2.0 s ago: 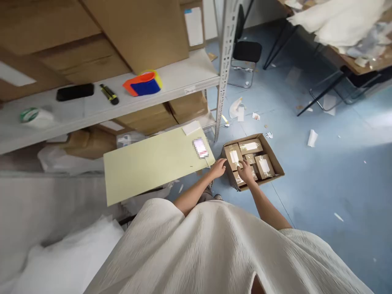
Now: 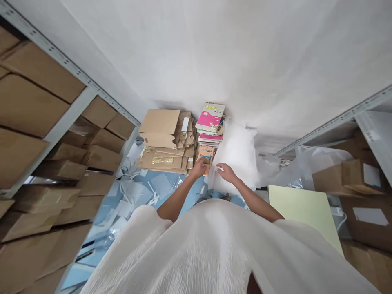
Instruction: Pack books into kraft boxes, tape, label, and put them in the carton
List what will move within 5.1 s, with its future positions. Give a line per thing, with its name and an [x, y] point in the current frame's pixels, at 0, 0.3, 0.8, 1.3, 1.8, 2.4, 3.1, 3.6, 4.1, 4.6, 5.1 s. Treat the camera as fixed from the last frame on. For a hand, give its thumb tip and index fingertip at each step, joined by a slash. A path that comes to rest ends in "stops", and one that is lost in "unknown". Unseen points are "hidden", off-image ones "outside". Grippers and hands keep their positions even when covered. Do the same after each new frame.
small orange book with a landscape cover: [206, 154] [206, 154] [204, 157] [200, 157] [215, 156] [269, 200] [308, 253] [312, 250] [309, 248] [310, 254] [311, 235]
left hand: [205, 166]/[209, 160] [200, 168]/[202, 161] [197, 168]/[201, 163] [194, 163]/[193, 162] [207, 160]/[206, 158] [254, 198]/[257, 198] [287, 243]/[294, 243] [297, 243]/[301, 243] [293, 241]/[298, 245] [295, 246]/[299, 247] [306, 226]/[310, 229]
right hand: [218, 169]/[214, 166] [211, 166]/[207, 165] [208, 164]/[207, 163] [204, 164]/[204, 163] [217, 162]/[221, 162] [271, 209]/[271, 211] [299, 262]/[301, 262] [300, 257]/[302, 258] [300, 257]/[299, 256] [301, 256]/[298, 256] [305, 245]/[299, 242]

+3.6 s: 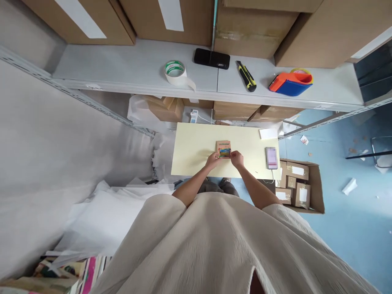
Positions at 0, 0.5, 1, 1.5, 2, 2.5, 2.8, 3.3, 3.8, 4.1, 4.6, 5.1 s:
small orange book with a landscape cover: [224, 149] [223, 149] [227, 150] [214, 148] [212, 148] [221, 151] [225, 151] [210, 149] [209, 148] [204, 145] [188, 136] [185, 133]
left hand: [221, 159]/[220, 156] [220, 160]/[223, 156] [223, 160]/[224, 155] [208, 150]/[210, 146] [207, 160]/[211, 154] [217, 164]/[220, 155] [220, 158]/[222, 152] [203, 155]/[204, 150] [205, 163]/[208, 154] [203, 166]/[204, 153] [193, 160]/[189, 144] [187, 159]/[187, 142]
right hand: [230, 156]/[230, 155] [230, 156]/[230, 155] [230, 155]/[230, 155] [221, 154]/[221, 155] [218, 157]/[218, 156] [224, 158]/[226, 156] [226, 154]/[227, 155] [218, 153]/[217, 157] [213, 165]/[211, 158] [212, 167]/[207, 155] [197, 158]/[192, 146] [197, 154]/[190, 143]

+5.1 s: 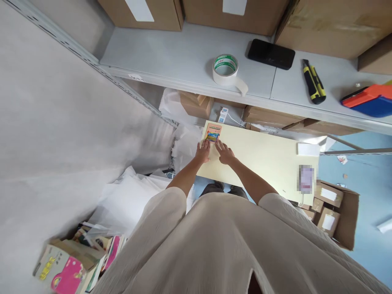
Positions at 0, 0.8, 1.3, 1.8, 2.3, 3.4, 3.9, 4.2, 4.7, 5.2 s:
orange and blue tape dispenser: [371, 100] [371, 100] [368, 98] [347, 139] [289, 171] [290, 173] [290, 177] stops
left hand: [209, 160]/[211, 142] [238, 156]/[237, 139] [251, 166]/[250, 152] [260, 171]/[259, 159] [256, 179]/[255, 169] [250, 179]/[248, 171] [216, 194]/[213, 185] [191, 210]/[188, 200] [173, 222]/[172, 212] [173, 222]/[171, 212]
right hand: [221, 157]/[215, 144] [333, 139]/[344, 122] [366, 109]/[374, 92] [343, 154]/[341, 144] [287, 179]/[286, 173] [283, 173]/[279, 170] [241, 177]/[239, 178] [210, 192]/[209, 193] [178, 213]/[176, 210] [173, 214]/[171, 210]

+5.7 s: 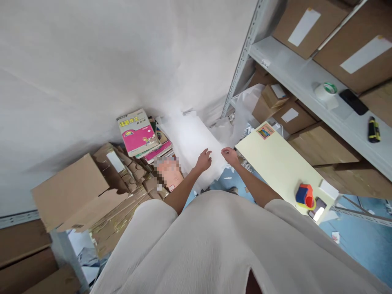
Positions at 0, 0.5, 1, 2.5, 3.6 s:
translucent white foam sheet: [202, 149] [231, 149] [246, 163] [241, 167] [244, 172]
left hand: [209, 159]/[211, 152] [242, 158]/[245, 153] [262, 167]/[262, 163] [262, 165]/[264, 161] [256, 133]/[256, 131]
right hand: [222, 152]/[221, 152] [264, 161]/[261, 159] [289, 174]/[285, 169] [273, 180]/[274, 175] [271, 173]/[272, 169]

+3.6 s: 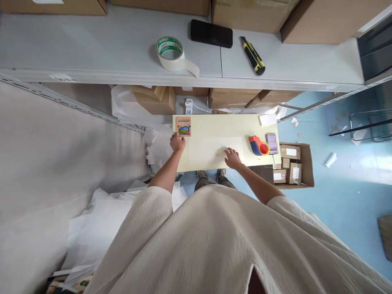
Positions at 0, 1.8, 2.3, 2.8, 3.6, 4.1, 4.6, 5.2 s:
small orange book with a landscape cover: [183, 127] hidden [221, 147] stops
right hand: [226, 158]/[224, 151] [237, 157]/[237, 151] [236, 158]/[236, 152] [236, 159]/[236, 152] [238, 156]/[238, 156] [230, 154]/[228, 154] [223, 161]/[220, 160] unknown

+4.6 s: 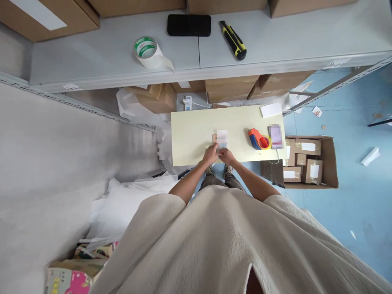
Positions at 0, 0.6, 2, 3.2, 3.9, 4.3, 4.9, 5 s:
small orange book with a landscape cover: [219, 142] [220, 142] [211, 141] [201, 143] [197, 140] [185, 130] [179, 126] [179, 126]
translucent white foam sheet: [218, 145] [218, 145] [210, 142] [202, 144] [198, 141] [187, 132] [180, 127] [180, 128]
left hand: [215, 153]/[220, 146] [219, 152]/[220, 147] [209, 149]/[209, 145] [197, 146]/[198, 144] [195, 149]/[195, 144] [186, 144]/[187, 137] stops

